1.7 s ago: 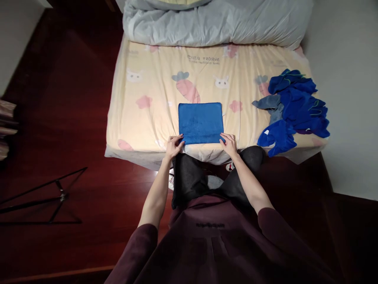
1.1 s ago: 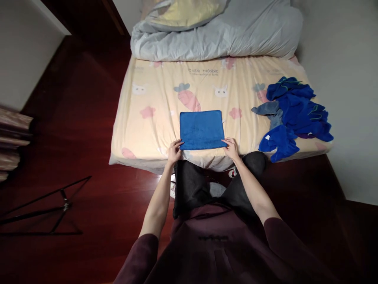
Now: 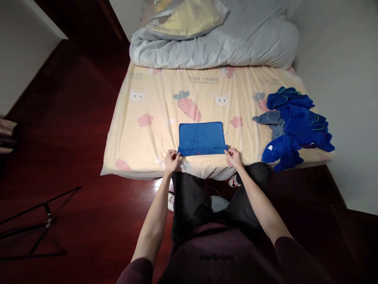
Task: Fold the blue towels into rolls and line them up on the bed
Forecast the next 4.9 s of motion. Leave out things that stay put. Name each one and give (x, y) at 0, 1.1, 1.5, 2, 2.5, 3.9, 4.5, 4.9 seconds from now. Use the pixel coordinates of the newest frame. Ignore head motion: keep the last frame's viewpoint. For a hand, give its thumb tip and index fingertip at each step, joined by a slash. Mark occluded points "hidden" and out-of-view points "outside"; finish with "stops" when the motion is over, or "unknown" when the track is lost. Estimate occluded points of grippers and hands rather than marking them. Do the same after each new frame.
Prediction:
left hand: (180, 152)/(179, 156) (182, 153)/(180, 156) (180, 153)/(179, 155) (181, 153)/(180, 154) (181, 155)/(183, 149) (180, 151)/(180, 150) (177, 149)/(177, 152) (178, 150)/(177, 153)
right hand: (224, 150)/(229, 156) (222, 151)/(227, 156) (224, 151)/(228, 156) (223, 151)/(226, 155) (224, 151)/(225, 148) (224, 150)/(223, 150) (223, 148)/(223, 154) (223, 149)/(224, 156)

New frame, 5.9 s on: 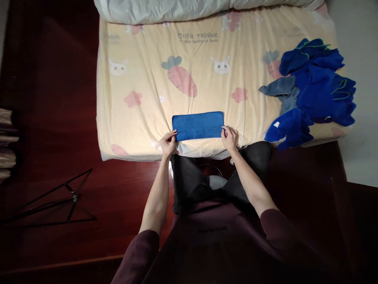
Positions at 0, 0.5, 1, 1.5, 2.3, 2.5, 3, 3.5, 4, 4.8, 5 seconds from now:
left hand: (175, 133)/(178, 134) (183, 139)/(178, 132) (178, 135)/(176, 131) (175, 133)/(174, 133) (172, 132)/(173, 136) (172, 131)/(173, 136) (173, 131)/(170, 133) (175, 131)/(171, 131) (174, 131)/(172, 130) (193, 144)/(191, 131) (192, 144)/(191, 131)
right hand: (223, 129)/(221, 127) (218, 132)/(220, 126) (222, 135)/(220, 125) (221, 129)/(223, 132) (221, 128)/(224, 135) (221, 128)/(224, 135) (220, 129)/(224, 136) (220, 126)/(224, 136) (218, 127)/(224, 135) (199, 137)/(196, 127) (203, 134)/(201, 124)

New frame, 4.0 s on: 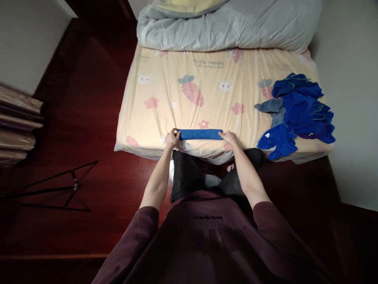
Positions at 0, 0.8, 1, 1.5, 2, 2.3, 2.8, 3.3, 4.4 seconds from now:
teal-blue towel: (201, 134) (200, 134) (200, 134) (199, 134) (198, 133) (202, 131) (204, 125) (151, 109) (140, 115)
left hand: (180, 132)/(179, 131) (195, 144)/(195, 133) (194, 144)/(195, 133) (203, 145)/(200, 142) (192, 127)/(193, 130) (200, 123)/(199, 122) (207, 128)/(206, 121) (147, 108)/(133, 85) (149, 129)/(141, 123)
right hand: (218, 133)/(223, 140) (201, 138)/(199, 130) (205, 136)/(203, 129) (207, 135)/(207, 128) (209, 136)/(207, 129) (213, 138)/(213, 128) (189, 134)/(193, 122) unknown

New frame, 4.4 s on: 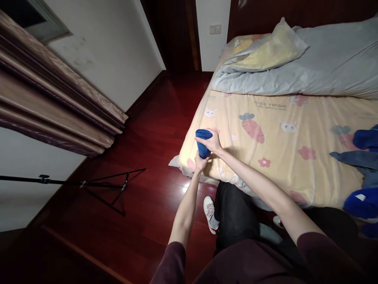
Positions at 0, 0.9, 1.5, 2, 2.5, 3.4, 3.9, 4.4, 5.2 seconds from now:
long royal blue towel: (363, 207) (363, 207) (363, 207) (363, 207) (349, 213) (319, 226) (275, 224) (239, 201) (216, 207)
left hand: (209, 157)/(203, 150) (210, 157)/(201, 147) (220, 175)/(216, 165) (246, 210)/(249, 211) (248, 206)/(248, 208) (297, 242)/(303, 232) (272, 221)/(287, 214) (226, 208)/(233, 193) (229, 219)/(241, 221)
right hand: (195, 130)/(196, 126) (194, 137)/(206, 120) (219, 160)/(226, 146) (290, 210)/(289, 204) unknown

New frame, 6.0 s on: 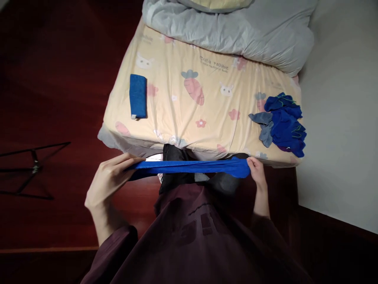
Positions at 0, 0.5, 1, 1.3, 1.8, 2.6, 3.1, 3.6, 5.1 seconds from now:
long royal blue towel: (190, 167) (202, 164) (198, 169) (198, 155) (204, 168) (213, 92) (202, 120) (203, 124) (203, 123)
left hand: (133, 158)/(136, 146) (124, 151)/(135, 148) (118, 149)/(130, 146) (109, 145)/(118, 141) (122, 155)/(122, 155) (130, 74)/(136, 72) (153, 130)/(156, 130) (151, 136)/(153, 137) (183, 128)/(181, 120)
right hand: (245, 159)/(245, 164) (253, 168)/(252, 173) (254, 174)/(255, 176) (273, 158)/(273, 159) (280, 172)/(281, 173) (278, 115)/(276, 112) (243, 145)/(240, 144) (245, 151)/(242, 150) (231, 134)/(235, 128)

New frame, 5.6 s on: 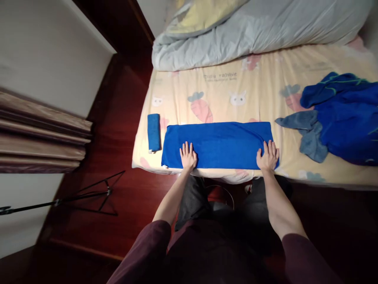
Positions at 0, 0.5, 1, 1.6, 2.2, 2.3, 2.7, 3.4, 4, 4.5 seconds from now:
long royal blue towel: (217, 145) (221, 144) (222, 145) (212, 147) (207, 148) (207, 148) (205, 147) (205, 146) (214, 147) (214, 147)
left hand: (195, 152)/(192, 143) (224, 149)/(224, 140) (172, 150)/(168, 143) (200, 153)/(201, 144) (201, 154)/(202, 144) (201, 155)/(202, 144) (202, 155)/(202, 144) (202, 154)/(202, 143) stops
right hand: (261, 150)/(265, 141) (261, 149)/(263, 140) (260, 150)/(264, 139) (261, 149)/(266, 141) (270, 125)/(270, 121) (269, 125)/(269, 122) (252, 126)/(255, 118) (255, 143)/(258, 136) (221, 153)/(223, 144) (223, 152)/(224, 143)

